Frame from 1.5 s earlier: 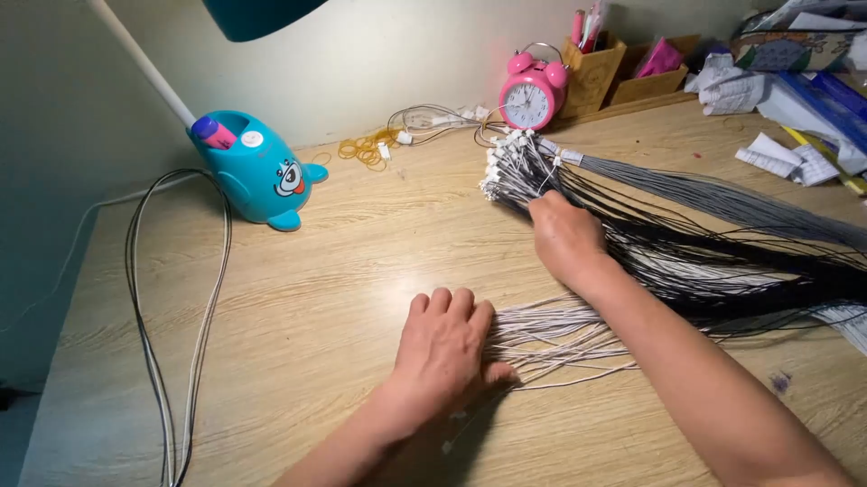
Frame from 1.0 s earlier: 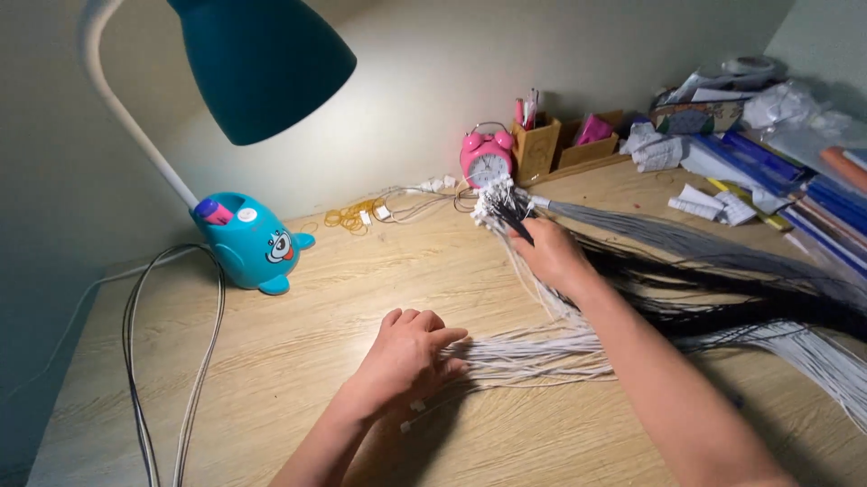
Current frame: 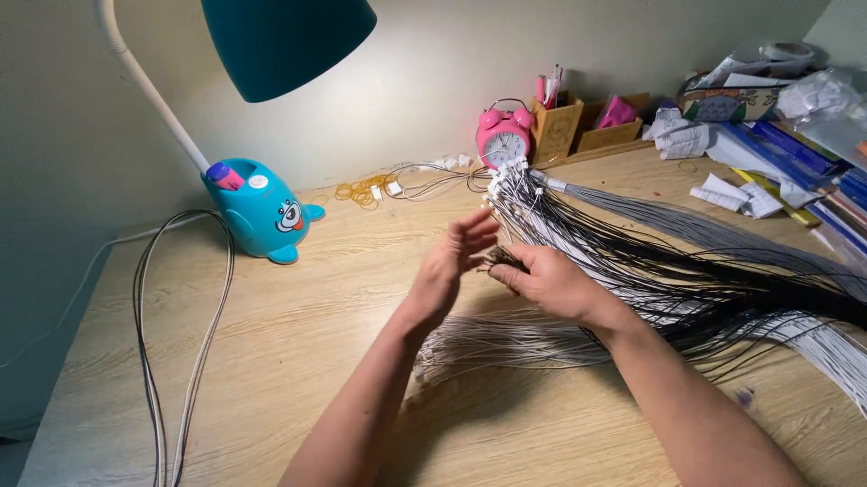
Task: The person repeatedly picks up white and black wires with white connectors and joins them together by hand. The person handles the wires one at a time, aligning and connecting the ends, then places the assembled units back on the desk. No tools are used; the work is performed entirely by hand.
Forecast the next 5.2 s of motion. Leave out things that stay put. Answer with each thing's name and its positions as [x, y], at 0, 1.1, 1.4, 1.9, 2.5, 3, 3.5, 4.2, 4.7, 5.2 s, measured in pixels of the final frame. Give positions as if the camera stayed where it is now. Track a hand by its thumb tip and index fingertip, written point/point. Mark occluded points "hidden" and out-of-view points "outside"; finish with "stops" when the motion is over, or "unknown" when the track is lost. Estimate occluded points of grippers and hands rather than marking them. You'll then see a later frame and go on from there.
bundle of black wires: [673, 329] [663, 342] [658, 338] [662, 340] [656, 339] [647, 337] [641, 339] [648, 342] [651, 333] [647, 326]
white wire with connector: hidden hidden hidden hidden hidden hidden [467, 317] [487, 303] [501, 293] [505, 283]
left hand: [455, 219]/[491, 207] [478, 272]/[480, 265] [476, 270]/[477, 268] [476, 272]/[479, 275] [465, 269]/[470, 269] [480, 276]/[478, 277] [415, 288]/[418, 283] [422, 276]/[422, 269] [454, 247]/[456, 247] [471, 265]/[472, 252]
right hand: [492, 270]/[504, 289] [492, 266]/[498, 299] [484, 281]/[496, 290] [487, 268]/[487, 290] [490, 273]/[496, 277] [485, 276]/[494, 279] [485, 279]/[493, 280] [495, 264]/[500, 272] [494, 255]/[498, 261] [498, 253]/[500, 254]

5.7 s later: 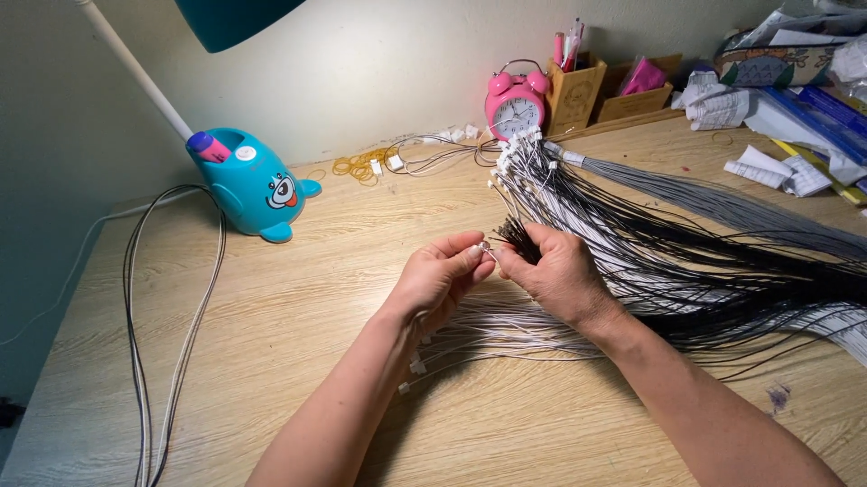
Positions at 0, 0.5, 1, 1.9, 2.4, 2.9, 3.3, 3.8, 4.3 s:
white wire with connector: [497, 261] [497, 259] [499, 259] [499, 261] [499, 264] [527, 279] [528, 280] [476, 275] [477, 275]
left hand: [480, 250]/[481, 239] [480, 251]/[482, 239] [484, 252]/[484, 240] [491, 249]/[488, 238] [491, 253]/[492, 244] [472, 245]/[472, 231] [463, 238]/[470, 233] [465, 254]/[468, 240] [476, 246]/[474, 239]
right hand: [497, 249]/[507, 256] [502, 250]/[511, 254] [507, 248]/[515, 254] [501, 247]/[508, 257] [499, 245]/[511, 260] [499, 233]/[506, 249] [512, 221]/[519, 232] [484, 249]/[485, 256] [485, 252]/[486, 254]

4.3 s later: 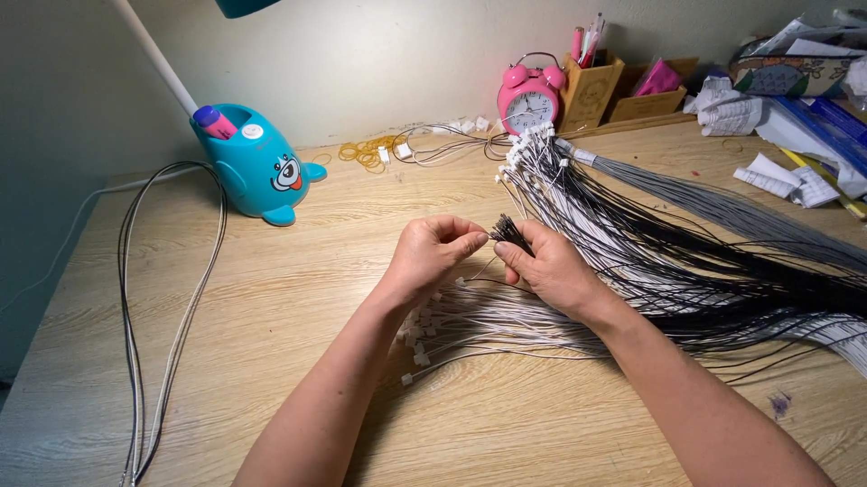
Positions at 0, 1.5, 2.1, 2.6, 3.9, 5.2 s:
bundle of black wires: [680, 322] [674, 314] [668, 316] [687, 340] [677, 319] [679, 319]
white wire with connector: hidden hidden [481, 287] hidden [500, 255] [497, 249]
left hand: [484, 238]/[483, 232] [485, 256]/[488, 244] [422, 268]/[433, 265] [420, 278]/[429, 281] [478, 239]/[479, 233] [492, 242]/[491, 235]
right hand: [494, 245]/[495, 247] [485, 265]/[484, 266] [498, 240]/[500, 249] [497, 261]/[506, 270] [509, 241]/[514, 247] [505, 244]/[511, 249]

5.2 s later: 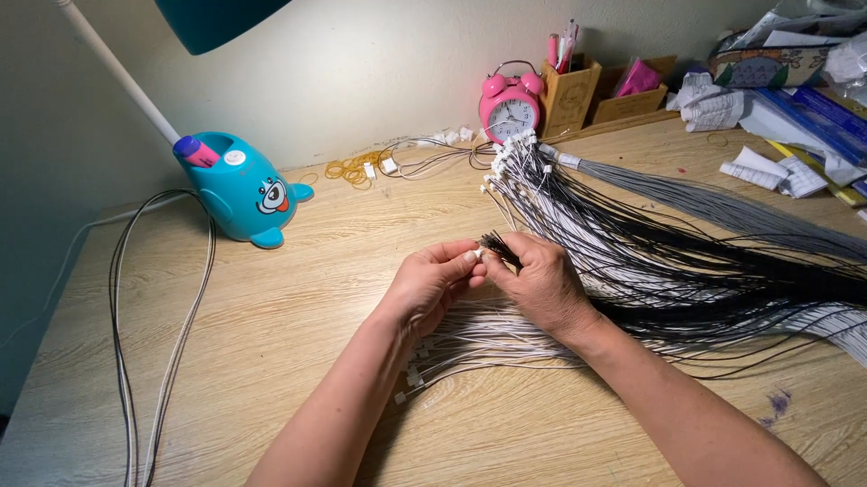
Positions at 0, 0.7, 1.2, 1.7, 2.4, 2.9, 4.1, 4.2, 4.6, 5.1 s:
white wire with connector: [482, 260] [487, 282] [487, 282] [482, 289] [482, 283] [492, 291] hidden hidden hidden hidden
white wire with connector: hidden hidden hidden hidden hidden [470, 304] [499, 296] stops
left hand: [477, 253]/[477, 245] [466, 243]/[467, 232] [462, 240]/[464, 227] [454, 249]/[457, 232] [469, 258]/[467, 261] [417, 287]/[422, 286] [462, 255]/[468, 251] [463, 257]/[468, 251] stops
right hand: [488, 255]/[495, 259] [484, 246]/[487, 248] [484, 239]/[486, 244] [473, 258]/[476, 267] [478, 260]/[481, 269] [483, 261]/[485, 256] [486, 255]/[494, 260] stops

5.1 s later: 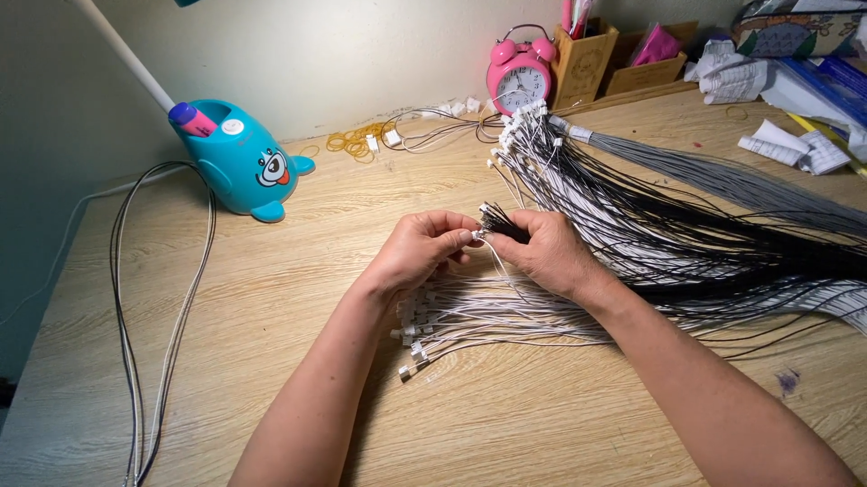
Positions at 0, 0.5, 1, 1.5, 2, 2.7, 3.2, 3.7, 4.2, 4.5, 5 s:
white wire with connector: hidden hidden hidden hidden hidden [485, 279] [488, 268] [501, 273] stops
left hand: [471, 236]/[477, 228] [476, 237]/[479, 229] [482, 243]/[485, 235] [469, 231]/[475, 226] [447, 235]/[449, 226] [435, 277]/[441, 270] [469, 229]/[473, 228] [486, 232]/[487, 235] [470, 237]/[472, 244] [472, 233]/[474, 239] [472, 222]/[476, 215]
right hand: [489, 239]/[495, 238] [491, 235]/[499, 237] [491, 242]/[494, 238] [507, 213]/[508, 221] [491, 249]/[496, 249] [498, 234]/[504, 240] [497, 230]/[501, 235] [497, 237]/[499, 240] [488, 231]/[490, 235] [492, 232]/[493, 230] [498, 220]/[504, 225]

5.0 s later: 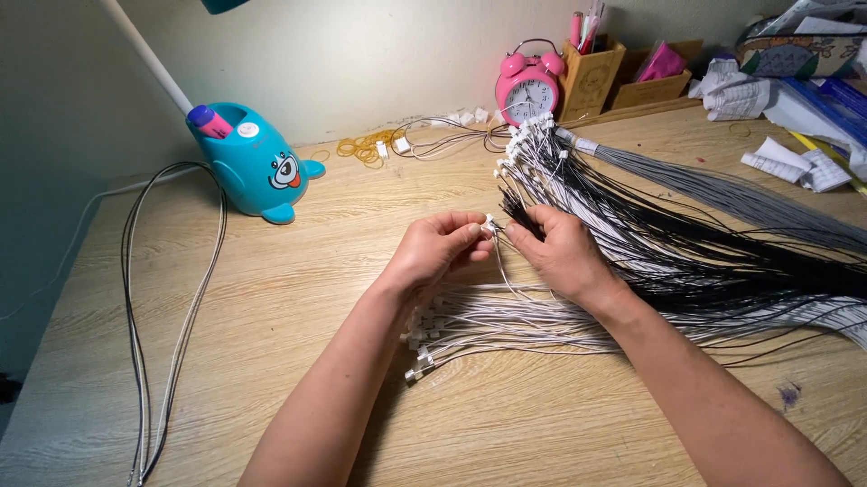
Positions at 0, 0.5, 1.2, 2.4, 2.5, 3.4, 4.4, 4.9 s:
bundle of black wires: [681, 294] [683, 298] [683, 298] [682, 299] [682, 300] [675, 294] [698, 288] [703, 295]
white wire with connector: [505, 277] [509, 275] [508, 277] [509, 279] [508, 279] [489, 220] hidden hidden
left hand: [480, 227]/[484, 221] [482, 220]/[487, 221] [484, 221]/[488, 223] [482, 225]/[485, 227] [488, 226]/[489, 229] [480, 224]/[481, 214] [493, 234]/[488, 213] [506, 238]/[503, 233]
right hand: [505, 226]/[512, 231] [502, 235]/[514, 243] [504, 236]/[518, 244] [509, 234]/[518, 242] [507, 235]/[518, 245] [486, 259]/[495, 263] [507, 232]/[518, 248] [499, 248]/[509, 258]

